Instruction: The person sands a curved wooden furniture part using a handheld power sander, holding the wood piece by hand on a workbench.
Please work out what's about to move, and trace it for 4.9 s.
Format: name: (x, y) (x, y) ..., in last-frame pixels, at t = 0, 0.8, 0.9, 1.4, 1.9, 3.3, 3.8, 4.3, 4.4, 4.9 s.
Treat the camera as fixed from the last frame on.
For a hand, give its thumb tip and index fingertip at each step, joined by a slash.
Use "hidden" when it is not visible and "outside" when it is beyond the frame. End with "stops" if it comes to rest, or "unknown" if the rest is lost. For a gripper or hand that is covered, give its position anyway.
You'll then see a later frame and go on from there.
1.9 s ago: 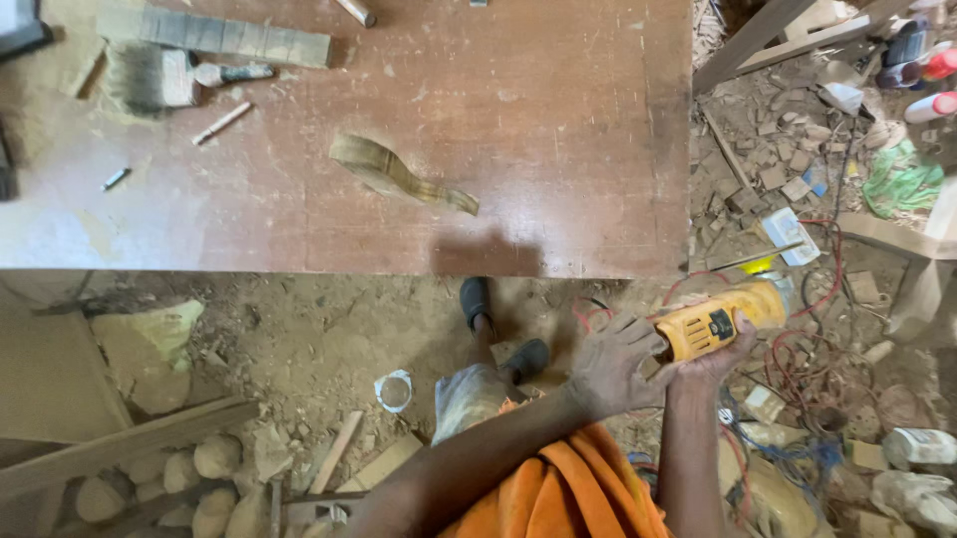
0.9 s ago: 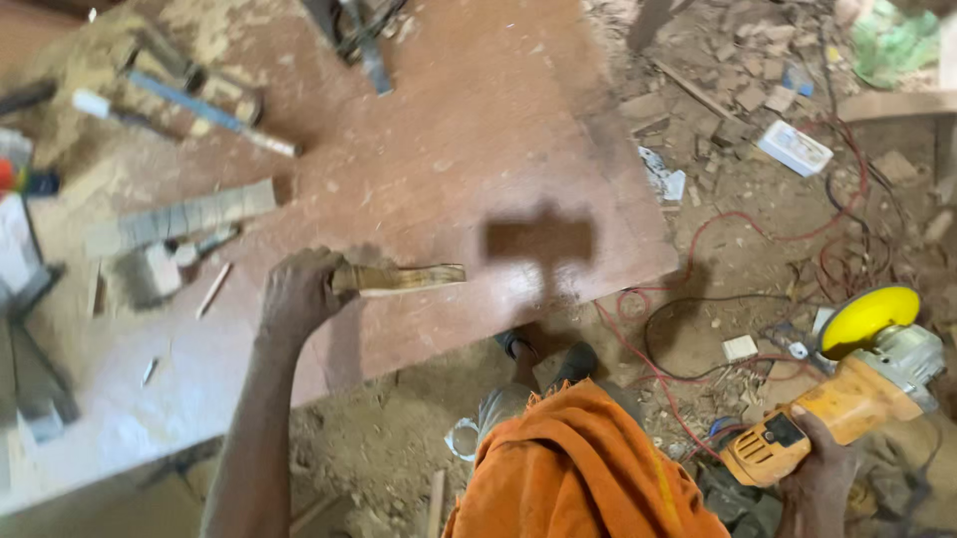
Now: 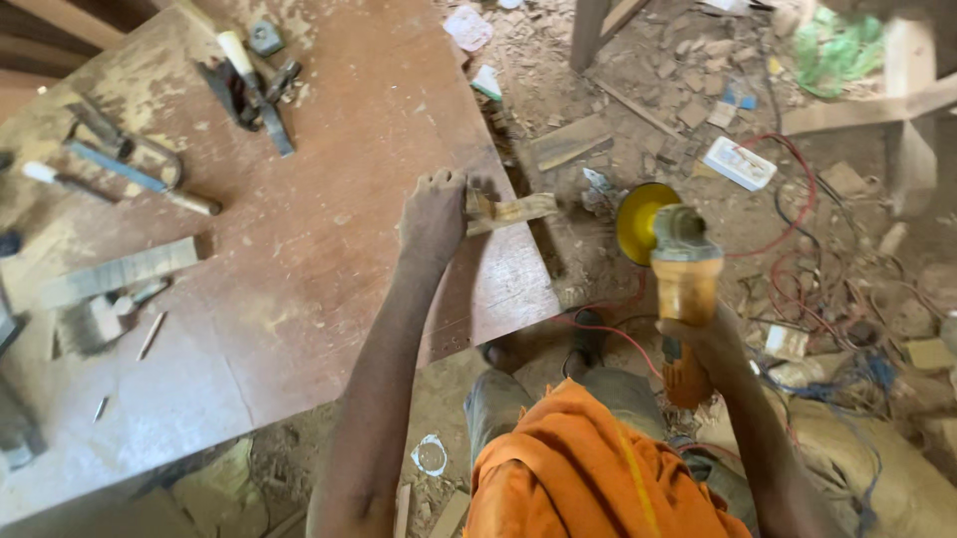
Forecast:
curved wooden furniture part: (490, 214) (477, 206) (478, 208) (481, 209) (470, 206) stops
orange power sander with yellow disc: (685, 287) (569, 230) (570, 230) (591, 223) (568, 228) (567, 240) (569, 242) (585, 236) (575, 237) (568, 233)
left hand: (461, 201)/(464, 180) (468, 205)/(456, 180) (469, 207)/(457, 181) (465, 207)/(453, 183) (462, 206)/(455, 179) (460, 209)/(450, 186) (460, 207)/(449, 185) (452, 206)/(445, 189) (451, 205)/(444, 189) (454, 199)/(449, 182)
right hand: (665, 324)/(676, 304) (564, 267)/(573, 235) (566, 268)/(577, 234) (582, 259)/(600, 226) (562, 265)/(562, 232) (564, 280)/(568, 250) (567, 279)/(576, 248) (577, 274)/(592, 245) (569, 273)/(578, 248) (561, 271)/(578, 244)

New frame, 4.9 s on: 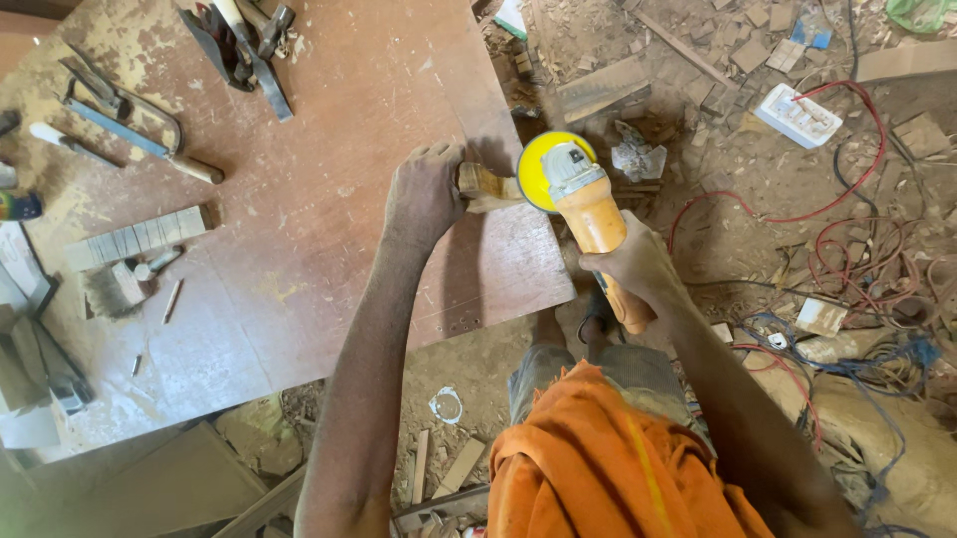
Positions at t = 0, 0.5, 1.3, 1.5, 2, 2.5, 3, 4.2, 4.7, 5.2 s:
right hand: (583, 263)/(605, 230) (582, 266)/(597, 231) (582, 268)/(604, 233) (587, 268)/(612, 229) (574, 278)/(581, 242) (581, 277)/(598, 243) (581, 272)/(591, 241) (570, 274)/(578, 242) (583, 274)/(615, 235) (571, 273)/(592, 240)

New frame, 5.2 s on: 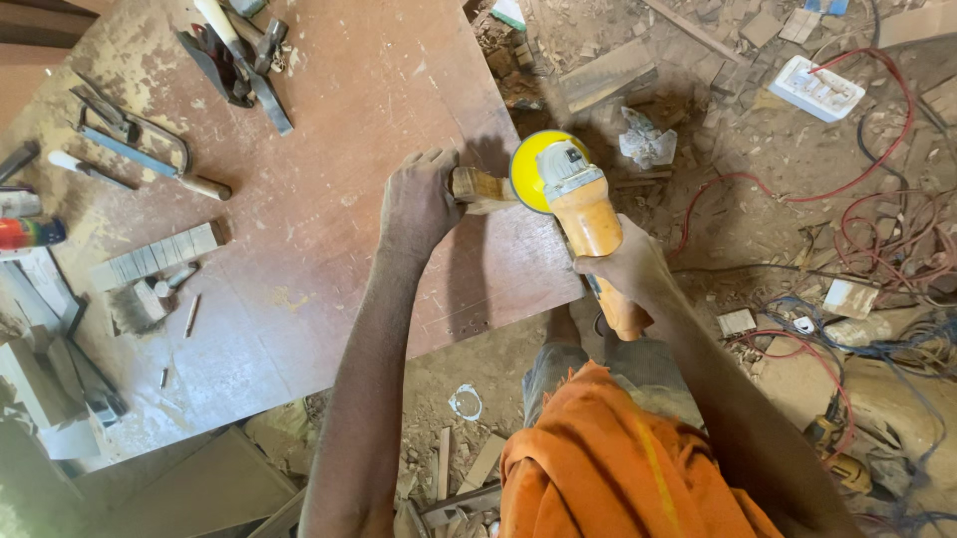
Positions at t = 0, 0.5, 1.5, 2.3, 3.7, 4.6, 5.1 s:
orange power sander with yellow disc: (588, 220) (598, 226) (608, 222) (612, 229) (600, 222) (610, 221) (608, 229)
left hand: (463, 194)/(451, 174) (458, 192)/(448, 175) (463, 196)/(454, 178) (462, 204)/(458, 166) (463, 200)/(465, 158) (462, 202)/(462, 159) (463, 196)/(463, 148)
right hand: (577, 267)/(598, 232) (585, 272)/(606, 235) (598, 271)/(628, 231) (599, 274)/(632, 230) (588, 267)/(615, 227) (596, 267)/(629, 226) (594, 277)/(630, 233)

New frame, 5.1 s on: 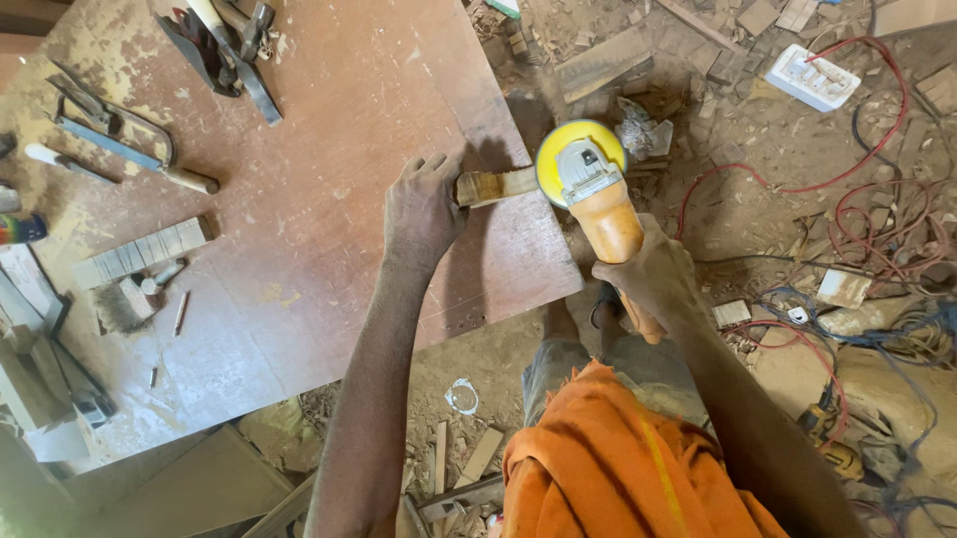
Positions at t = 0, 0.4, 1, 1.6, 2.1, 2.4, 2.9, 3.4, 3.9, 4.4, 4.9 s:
orange power sander with yellow disc: (609, 223) (631, 215) (633, 209) (615, 219) (603, 219) (604, 219) (611, 213) (614, 215) (601, 214) (620, 220) (631, 217)
left hand: (461, 192)/(460, 144) (461, 195)/(459, 157) (460, 195)/(458, 161) (457, 194)/(452, 176) (458, 195)/(451, 157) (457, 197)/(451, 171) (460, 195)/(456, 158) (459, 198)/(454, 173) (457, 199)/(454, 164) (456, 202)/(451, 174) (455, 199)/(447, 185)
right hand: (595, 271)/(631, 226) (615, 266)/(651, 223) (620, 253)/(631, 219) (605, 262)/(629, 223) (591, 271)/(625, 224) (592, 268)/(623, 225) (598, 261)/(633, 217) (600, 261)/(632, 215) (589, 267)/(623, 221) (607, 268)/(635, 225) (622, 261)/(631, 226)

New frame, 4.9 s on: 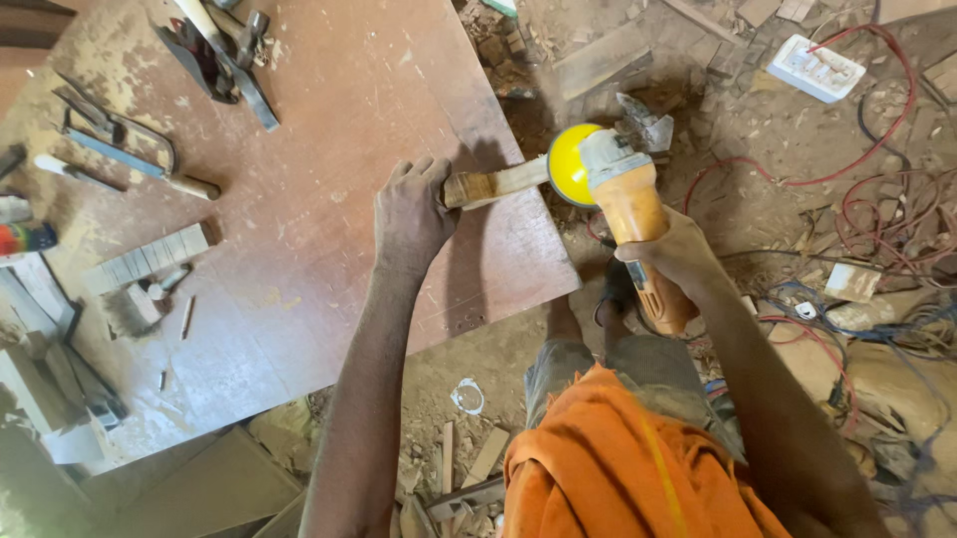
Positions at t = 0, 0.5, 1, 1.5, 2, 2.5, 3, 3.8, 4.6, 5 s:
orange power sander with yellow disc: (631, 209) (640, 228) (620, 222) (629, 229) (637, 217) (640, 231) (637, 210) (625, 232) (655, 229) (635, 221)
right hand: (623, 254)/(632, 219) (630, 263)/(629, 241) (608, 269)/(633, 231) (616, 270)/(626, 237) (626, 255)/(630, 228) (633, 269)/(632, 252) (631, 250)/(627, 229) (623, 270)/(618, 250) (655, 254)/(641, 259) (641, 245)/(627, 248)

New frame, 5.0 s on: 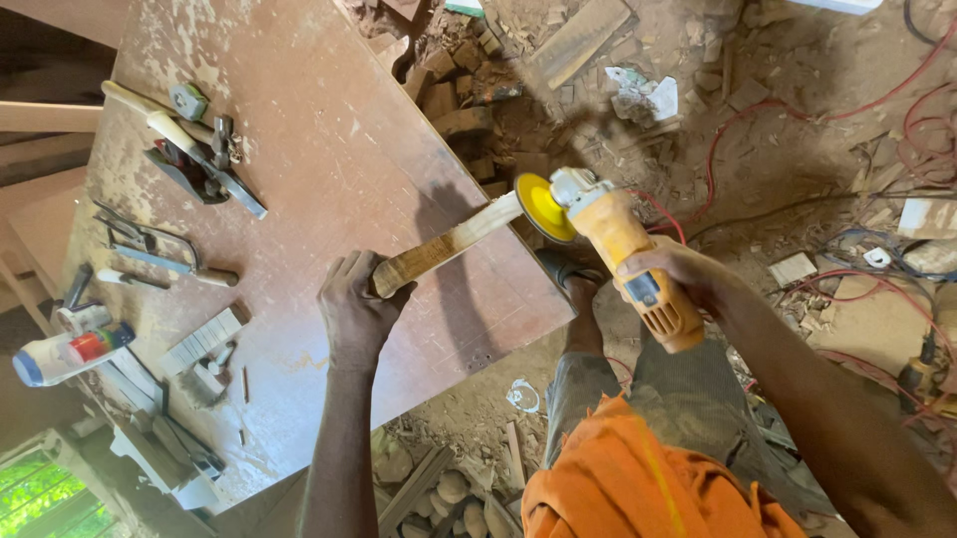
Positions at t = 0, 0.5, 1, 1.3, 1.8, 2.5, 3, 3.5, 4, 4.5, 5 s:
curved wooden furniture part: (440, 250) (445, 248) (435, 253) (437, 250) (437, 257) (438, 259) (427, 263) (429, 260) (424, 263) (439, 256) (441, 253)
orange power sander with yellow disc: (615, 241) (633, 268) (613, 259) (615, 265) (608, 263) (632, 280) (565, 265) (592, 245) (569, 260) (622, 224) (610, 239)
right hand: (624, 268)/(615, 268) (645, 298)/(633, 303) (618, 291)/(611, 282) (621, 303)/(615, 292) (618, 289)/(607, 293) (636, 319)/(628, 310) (574, 319)/(593, 273) (593, 296)/(611, 250) (575, 310)/(588, 251) (620, 254)/(619, 248) (617, 264)/(606, 265)

